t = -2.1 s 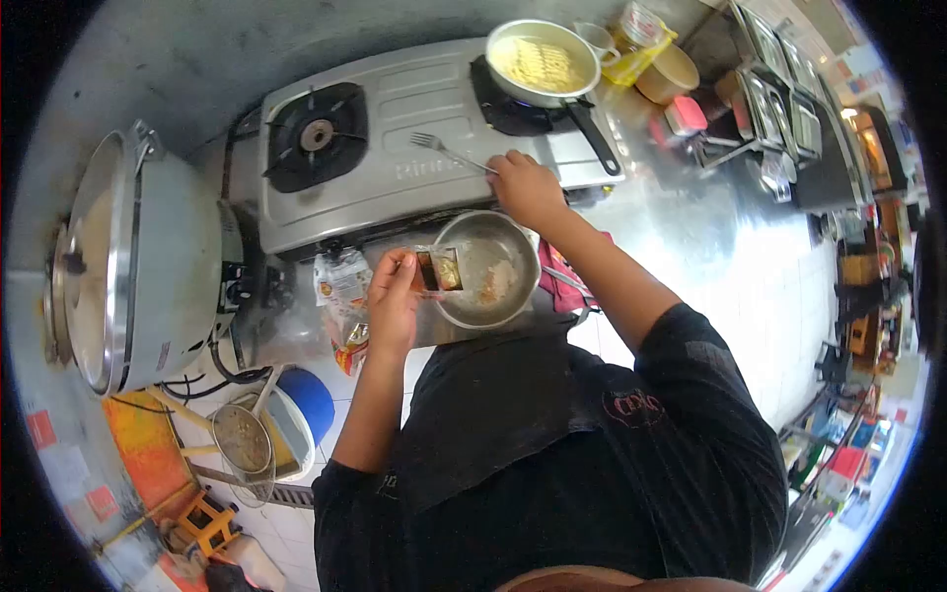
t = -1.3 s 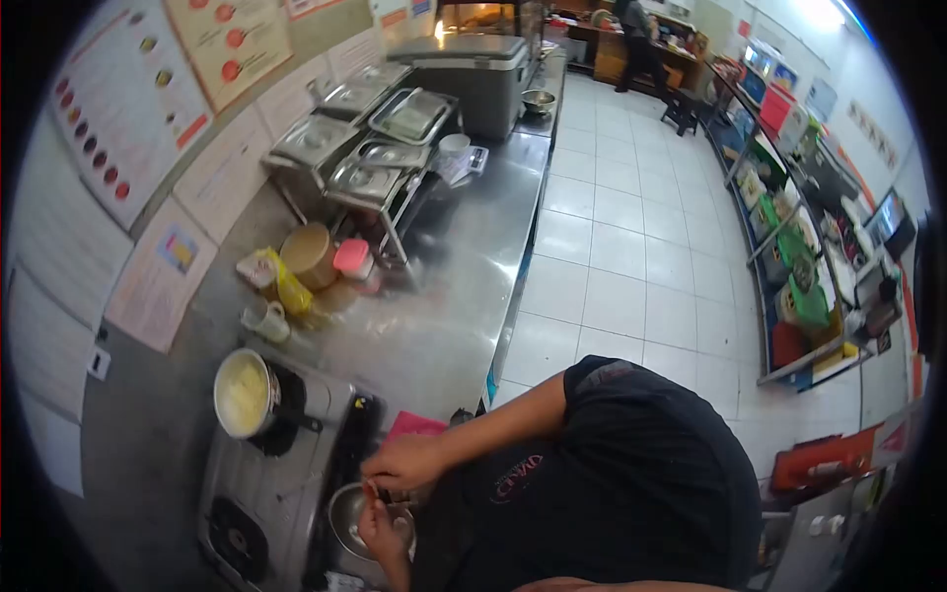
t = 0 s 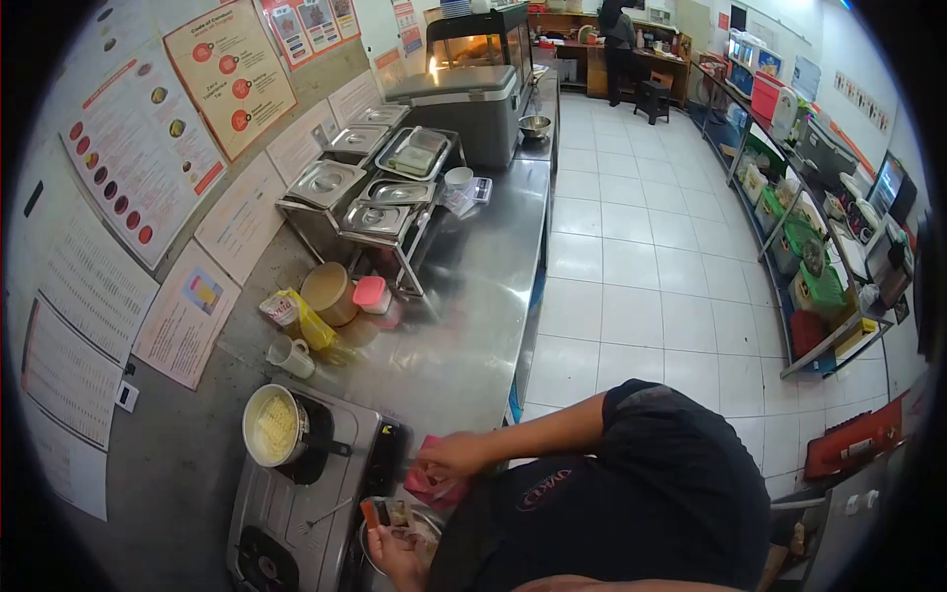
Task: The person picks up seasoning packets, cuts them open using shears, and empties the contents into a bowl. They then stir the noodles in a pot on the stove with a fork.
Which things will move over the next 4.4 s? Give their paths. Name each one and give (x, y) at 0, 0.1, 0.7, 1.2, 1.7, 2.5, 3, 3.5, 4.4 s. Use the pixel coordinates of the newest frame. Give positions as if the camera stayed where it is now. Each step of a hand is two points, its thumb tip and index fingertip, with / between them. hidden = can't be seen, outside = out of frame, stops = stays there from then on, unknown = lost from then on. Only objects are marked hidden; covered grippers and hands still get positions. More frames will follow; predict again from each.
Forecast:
clear sauce sachet with orange and dark compartments: (385, 514) (372, 526) (355, 551) (362, 556) (367, 573) (364, 566) (365, 549) (367, 540) (373, 522)
kitchen scissors with black handles: hidden hidden (456, 478) (454, 482) (437, 503) (394, 546) (396, 534) (405, 526) (416, 515)
left hand: (380, 527)/(379, 517) (375, 540)/(372, 527) (354, 555)/(345, 545) (363, 568)/(362, 562) (374, 590)/(376, 587) (369, 581)/(370, 576) (366, 564)/(369, 556) (368, 556)/(372, 549) (373, 539)/(377, 531)
right hand: (443, 479)/(438, 469) (478, 468)/(472, 456) (467, 467)/(461, 457) (475, 476)/(469, 467) (447, 513)/(452, 494) (421, 548)/(416, 521) (420, 529)/(416, 509) (431, 527)/(426, 501) (442, 520)/(446, 491)

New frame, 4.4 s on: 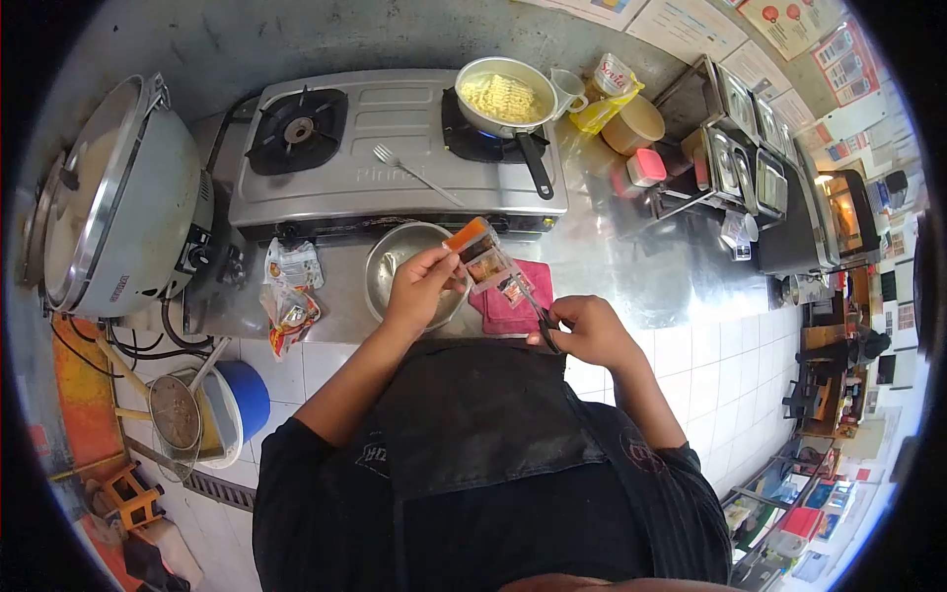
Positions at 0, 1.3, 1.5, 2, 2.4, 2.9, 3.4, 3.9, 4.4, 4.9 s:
clear sauce sachet with orange and dark compartments: (478, 252) (518, 276) (520, 276) (450, 283) (409, 272) (426, 278) (423, 272) (417, 258) (418, 269) (414, 260)
kitchen scissors with black handles: (539, 312) (559, 316) (562, 316) (552, 322) (539, 317) (530, 323) stops
left hand: (453, 258)/(462, 258) (499, 276)/(505, 280) (501, 273)/(505, 279) (434, 281)/(436, 287) (396, 269)/(398, 266) (409, 276)/(413, 269) (410, 266)/(416, 260) (401, 256)/(402, 251) stops
right hand: (533, 340)/(567, 332) (564, 340)/(580, 339) (564, 341)/(580, 341) (559, 334)/(569, 332) (547, 323)/(555, 320) (480, 290)/(490, 282) (434, 267)/(433, 264) (437, 258)/(435, 252) (427, 260)/(422, 254) (430, 259)/(423, 246)

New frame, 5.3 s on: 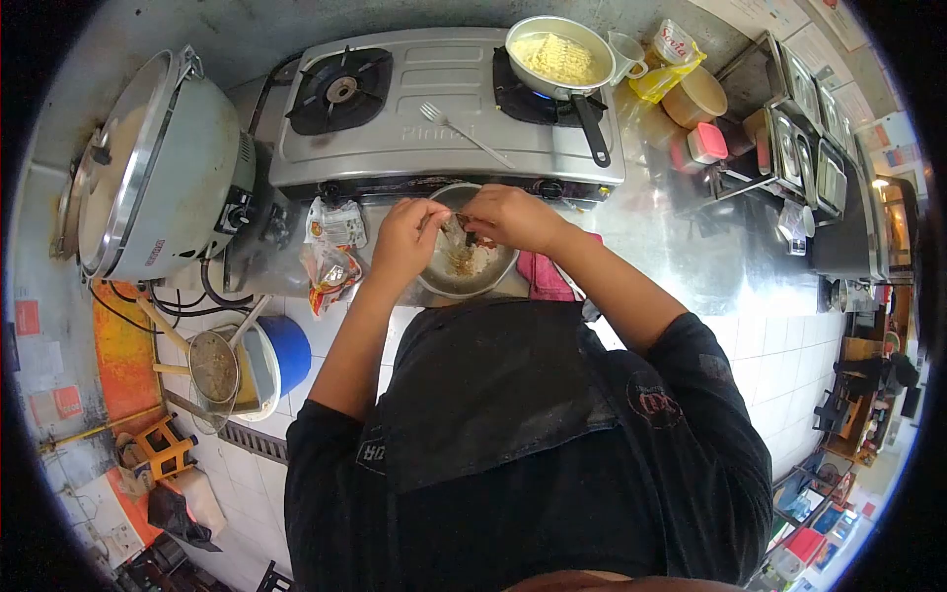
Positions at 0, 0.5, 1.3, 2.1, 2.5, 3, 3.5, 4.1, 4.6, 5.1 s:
clear sauce sachet with orange and dark compartments: (454, 228) (455, 247) (412, 229) (350, 277) hidden hidden hidden hidden hidden hidden
open white and orange noodle wrapper: (331, 274) (331, 274) (330, 268) (351, 273) (362, 266) (378, 253) (365, 240) (368, 231) (395, 229) (383, 231)
left hand: (445, 217)/(443, 214) (446, 230)/(441, 227) (336, 294)/(297, 259) (361, 291)/(345, 266) (361, 284)/(341, 256) (374, 274)/(358, 241) (375, 261)/(363, 225) (375, 253)/(363, 212) (390, 250)/(378, 212) (383, 254)/(373, 218)
right hand: (473, 230)/(468, 217) (468, 239)/(461, 230) (428, 233)/(418, 221) (358, 278)/(359, 275) (498, 205)/(504, 208) (579, 212)/(589, 215) (578, 211)/(588, 208) (586, 224)/(587, 221) (435, 219)/(434, 217) (385, 218)/(387, 204)

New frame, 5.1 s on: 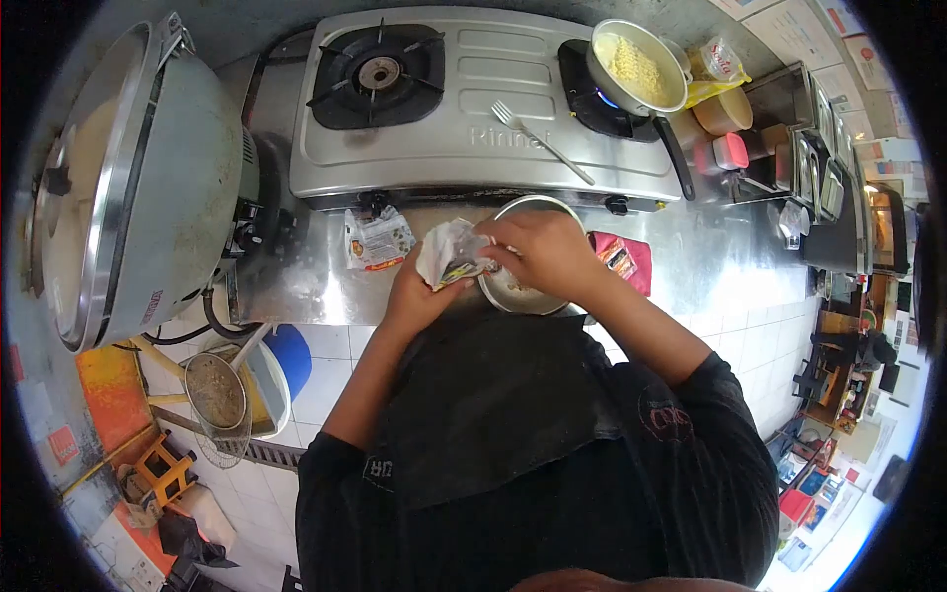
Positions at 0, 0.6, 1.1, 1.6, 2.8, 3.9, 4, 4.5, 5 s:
clear sauce sachet with red printed label: (618, 260) (618, 260) (618, 260) (619, 268) (616, 300) (583, 266) (590, 254) (580, 240) (571, 225)
kitchen scissors with black handles: (628, 298) (628, 298) (635, 303) (660, 322) (667, 295) (650, 253) (660, 259) (672, 267) (676, 293)
open white and orange noodle wrapper: (454, 253) (429, 273) stops
left hand: (469, 285)/(448, 241) (449, 278)/(406, 234) (626, 286)/(629, 277) (640, 277)/(640, 271) (647, 303)/(640, 299) (589, 283)/(587, 262) (586, 278)/(592, 267) (585, 268)/(589, 264) (574, 257)/(580, 248)
right hand: (493, 254)/(493, 236) (632, 277)/(639, 263) (643, 316)/(650, 306) (669, 336)/(672, 329) (666, 314)/(663, 310) (644, 275)/(637, 273) (652, 271)/(644, 267) (660, 286)/(660, 290) (678, 332)/(675, 309)

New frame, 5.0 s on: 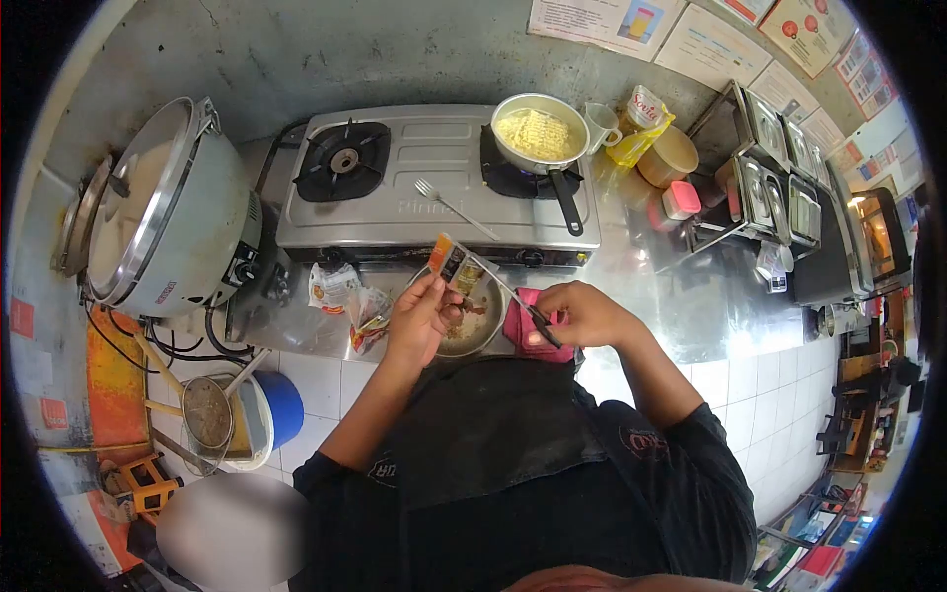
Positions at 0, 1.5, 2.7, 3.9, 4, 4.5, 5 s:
clear sauce sachet with red printed label: (457, 266) (521, 272) (493, 307) (444, 306) (443, 307) (454, 311) (448, 305)
kitchen scissors with black handles: (527, 308) (568, 317) (586, 336) (550, 372) stops
left hand: (436, 283)/(443, 277) (499, 280)/(507, 285) (477, 310)/(483, 314) (428, 301)/(434, 291) (428, 302)/(436, 291) (439, 306)/(445, 297) (437, 299)/(437, 295)
right hand: (533, 345)/(549, 332) (565, 347)/(589, 344) (584, 353)/(590, 352) (454, 299)/(451, 295) (456, 300)/(451, 298) (459, 307)/(456, 299) (460, 300)/(457, 292)

